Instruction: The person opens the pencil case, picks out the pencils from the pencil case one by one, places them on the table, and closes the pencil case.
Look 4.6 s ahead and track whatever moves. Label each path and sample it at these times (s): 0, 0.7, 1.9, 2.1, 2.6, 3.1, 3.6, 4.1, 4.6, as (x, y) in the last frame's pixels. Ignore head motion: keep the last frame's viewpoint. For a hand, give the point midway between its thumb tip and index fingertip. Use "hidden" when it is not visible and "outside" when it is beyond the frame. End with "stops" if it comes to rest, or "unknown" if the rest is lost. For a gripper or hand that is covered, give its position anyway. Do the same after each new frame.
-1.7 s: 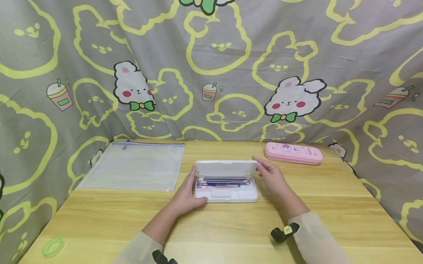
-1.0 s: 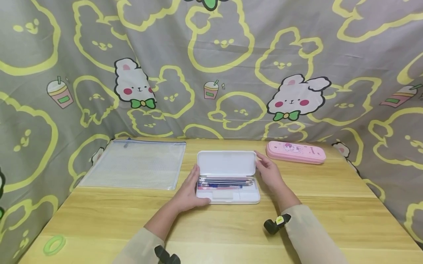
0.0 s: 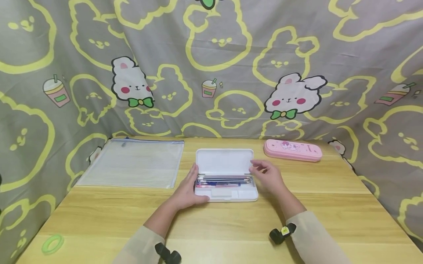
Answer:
dark blue pencil: hidden (225, 180) (254, 173) (271, 176) (306, 178) stops
right hand: (251, 167) (239, 181) (268, 178) (285, 180) (319, 183) (321, 184) (318, 179) (274, 175) (246, 182)

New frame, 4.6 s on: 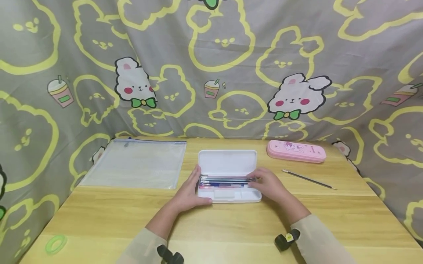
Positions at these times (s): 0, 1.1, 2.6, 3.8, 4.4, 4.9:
black patterned pencil: hidden (227, 181) (296, 178) (305, 182) stops
right hand: (249, 183) (245, 183) (311, 183) (321, 186) (286, 178) (255, 180)

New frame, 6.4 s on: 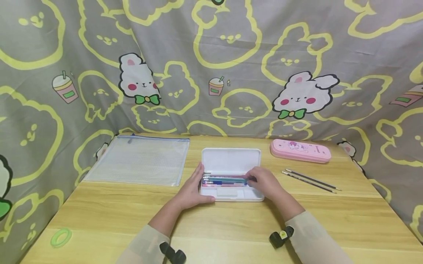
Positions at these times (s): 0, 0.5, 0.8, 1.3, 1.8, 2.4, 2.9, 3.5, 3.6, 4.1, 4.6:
green pencil: (230, 180) (230, 179) (241, 178) (274, 180) (304, 184) (309, 187) stops
right hand: (247, 182) (249, 182) (259, 181) (292, 185) (323, 191) (329, 194) (327, 192) (288, 181) (281, 180) (252, 180) (247, 182)

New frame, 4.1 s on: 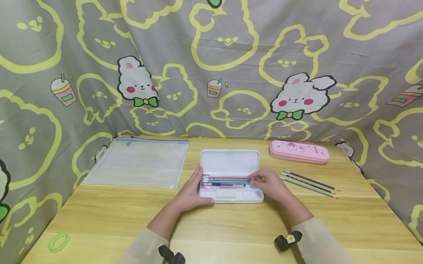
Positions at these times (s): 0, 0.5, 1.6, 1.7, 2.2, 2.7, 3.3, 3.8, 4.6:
red pencil: (229, 178) (229, 178) (229, 180) (229, 180) (230, 179) (246, 178) (291, 184) (308, 191) (310, 192)
right hand: (251, 181) (246, 184) (246, 184) (246, 184) (246, 183) (262, 182) (306, 190) (326, 198) (328, 198)

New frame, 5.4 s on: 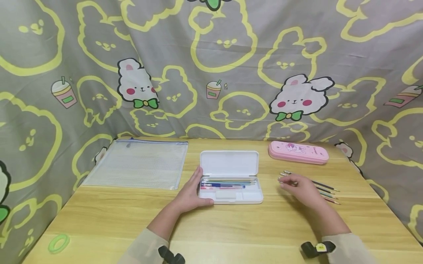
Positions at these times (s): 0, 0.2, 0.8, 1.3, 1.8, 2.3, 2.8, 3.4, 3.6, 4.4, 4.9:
teal pencil: hidden (229, 182) (229, 182) (229, 181) (229, 182) (229, 181) (244, 179) (282, 183) (295, 187) (312, 196) (312, 196)
right hand: (281, 184) (265, 183) (247, 185) (246, 184) (246, 184) (247, 183) (262, 182) (301, 189) (314, 194) (334, 204) (333, 204)

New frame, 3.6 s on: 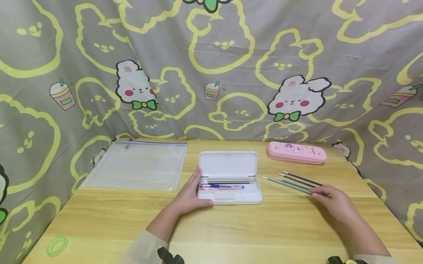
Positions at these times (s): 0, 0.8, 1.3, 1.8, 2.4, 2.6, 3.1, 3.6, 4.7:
teal pencil: (293, 187) (310, 196) stops
dark blue pencil: (227, 183) (227, 183) (227, 183) (227, 183) (227, 183) (227, 183) (228, 182) (227, 184) (248, 180)
right hand: (312, 194) (332, 203) (331, 203) (311, 194) (264, 184) (254, 184) (245, 185) (244, 186) (263, 184)

